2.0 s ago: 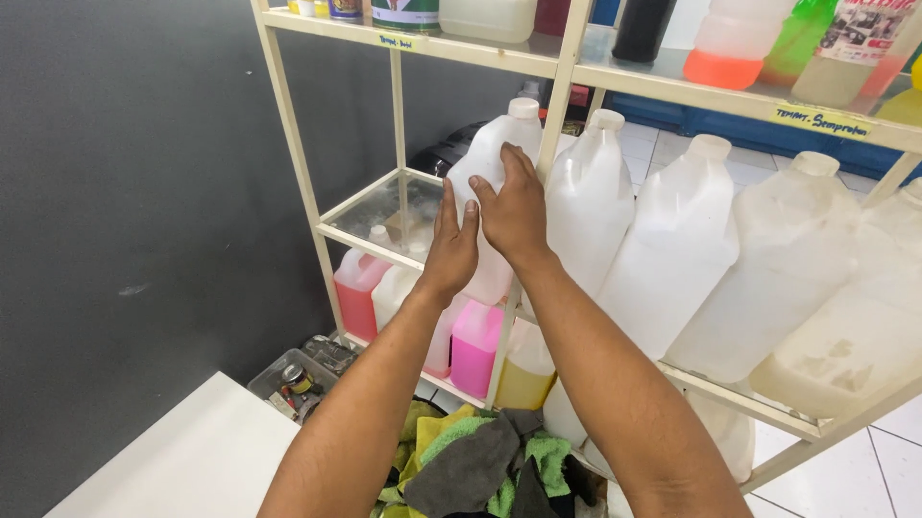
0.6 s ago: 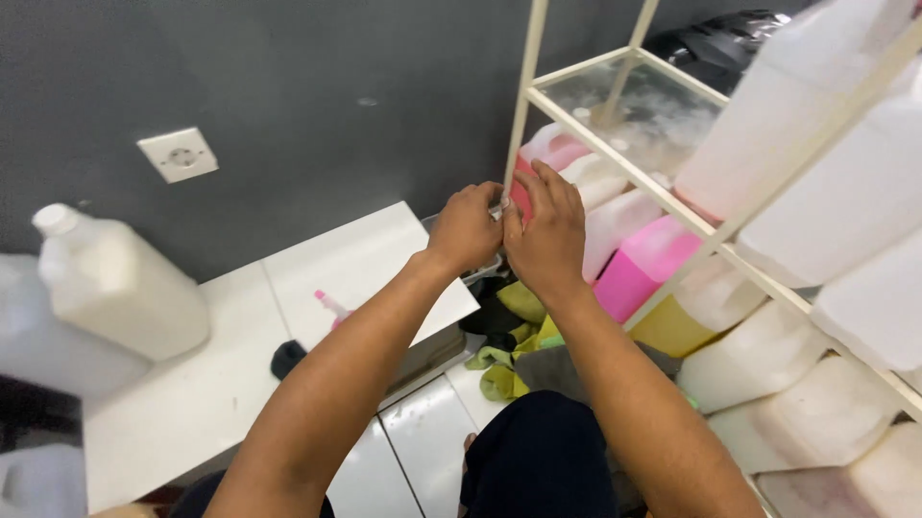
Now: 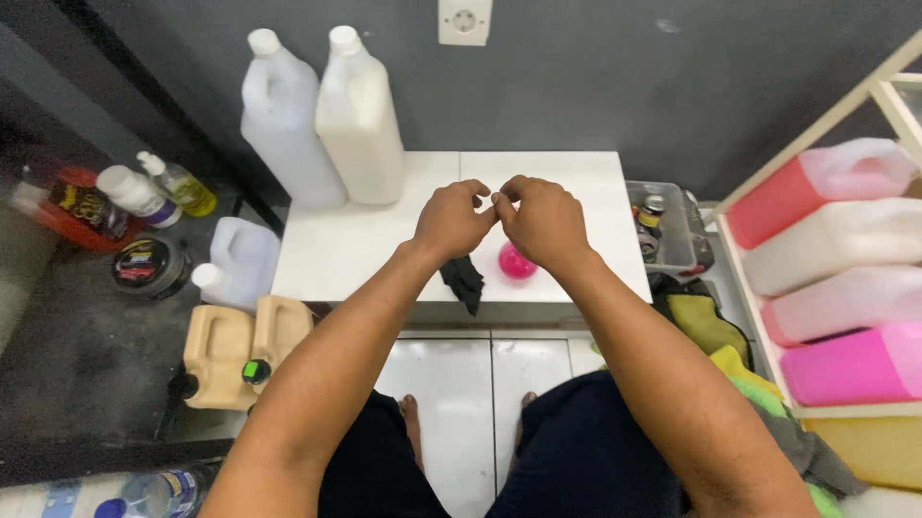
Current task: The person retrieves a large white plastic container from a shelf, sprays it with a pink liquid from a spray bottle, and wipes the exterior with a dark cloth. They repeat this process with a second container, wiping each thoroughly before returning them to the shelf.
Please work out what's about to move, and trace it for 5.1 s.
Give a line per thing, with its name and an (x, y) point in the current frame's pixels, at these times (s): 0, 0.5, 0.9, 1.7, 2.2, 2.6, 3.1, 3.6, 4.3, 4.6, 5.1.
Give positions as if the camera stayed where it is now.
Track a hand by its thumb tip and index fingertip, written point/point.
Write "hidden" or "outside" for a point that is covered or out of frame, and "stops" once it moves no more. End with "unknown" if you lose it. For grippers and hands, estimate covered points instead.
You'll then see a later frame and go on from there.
translucent white plastic jug with label: (288, 132) (288, 132) (293, 116) (318, 197) (413, 207) (404, 203) stops
pink spray bottle: (517, 259) (517, 259) (517, 259) (517, 259) (517, 259) (517, 259) (517, 259) (501, 246) (471, 278) (458, 279) (455, 277)
left hand: (498, 205)/(485, 194) (317, 136)/(293, 114) (277, 121)/(230, 88) (331, 204)/(299, 184) (387, 207)/(379, 186) (384, 192)/(366, 172) (491, 258)/(490, 235) (519, 280)/(488, 227) (378, 224)/(370, 225) (365, 196)/(350, 199) (364, 190)/(357, 195)
right hand: (498, 201)/(503, 198) (324, 130)/(316, 124) (284, 121)/(271, 105) (331, 200)/(322, 204) (382, 206)/(384, 213) (423, 210)/(428, 200) (513, 239)/(530, 214) (502, 228)/(514, 220) (446, 258)/(441, 244) (432, 247)/(428, 249) (430, 241)/(426, 248)

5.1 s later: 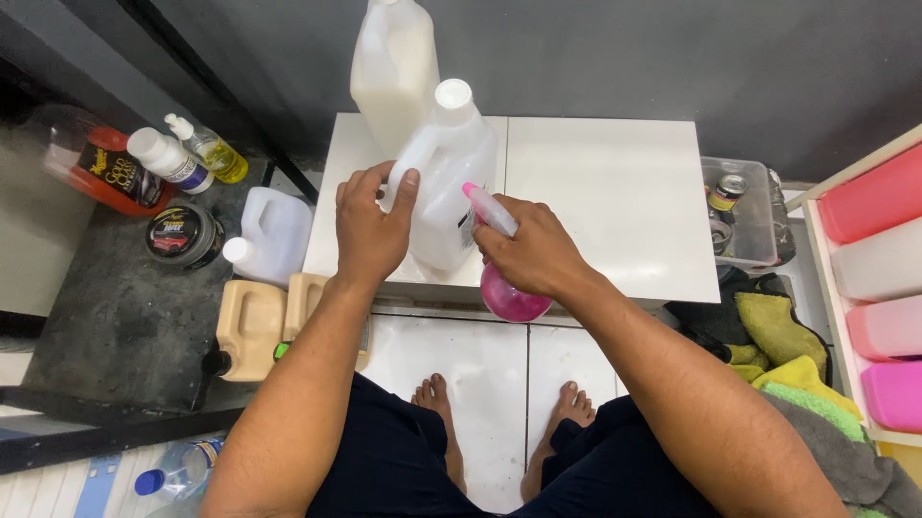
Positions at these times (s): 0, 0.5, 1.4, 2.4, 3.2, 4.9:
pink spray bottle: (511, 276) (504, 274) (521, 277) (556, 240) (554, 224) (554, 224)
dark cloth: (475, 267) (475, 267) (475, 267) (523, 249) (529, 255) (457, 176)
left hand: (409, 167)/(400, 170) (400, 165)/(405, 169) (419, 180)/(393, 168) (536, 268)/(514, 237) (523, 243)/(512, 234) unknown
right hand: (483, 232)/(478, 238) (477, 224)/(474, 227) (500, 234)/(500, 235) (557, 234)/(563, 223) (517, 250)/(509, 222) (468, 211)/(454, 182)

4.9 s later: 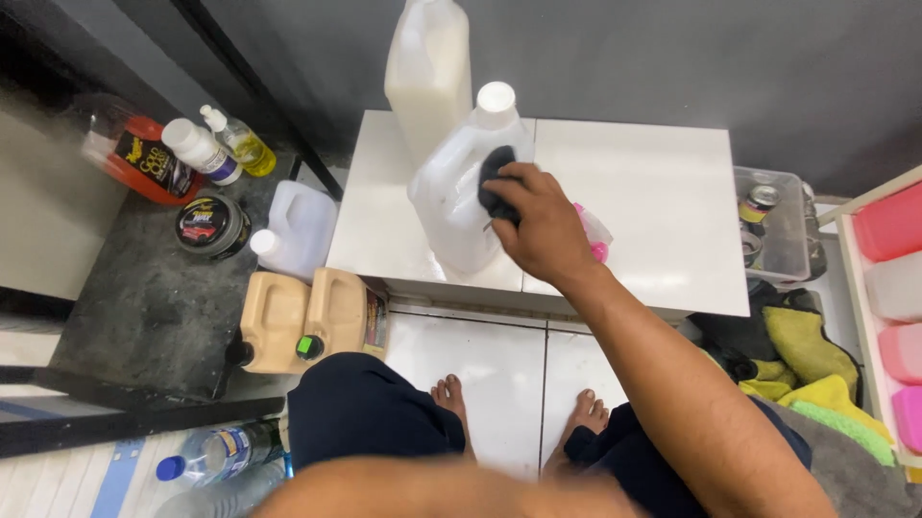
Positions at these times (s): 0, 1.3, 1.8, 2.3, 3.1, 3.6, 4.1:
translucent white plastic jug with label: (467, 184) (480, 175) (474, 182) (476, 168) (468, 177) (469, 173) (483, 164)
dark cloth: (498, 184) (475, 188) (498, 171) (493, 202) (510, 142) (515, 139) (483, 187)
right hand: (502, 218)/(488, 189) (475, 214)/(458, 192) (507, 204)/(475, 183) (484, 221)/(479, 188) (517, 133)/(517, 104) (520, 135)/(515, 110) (469, 201)/(463, 173)

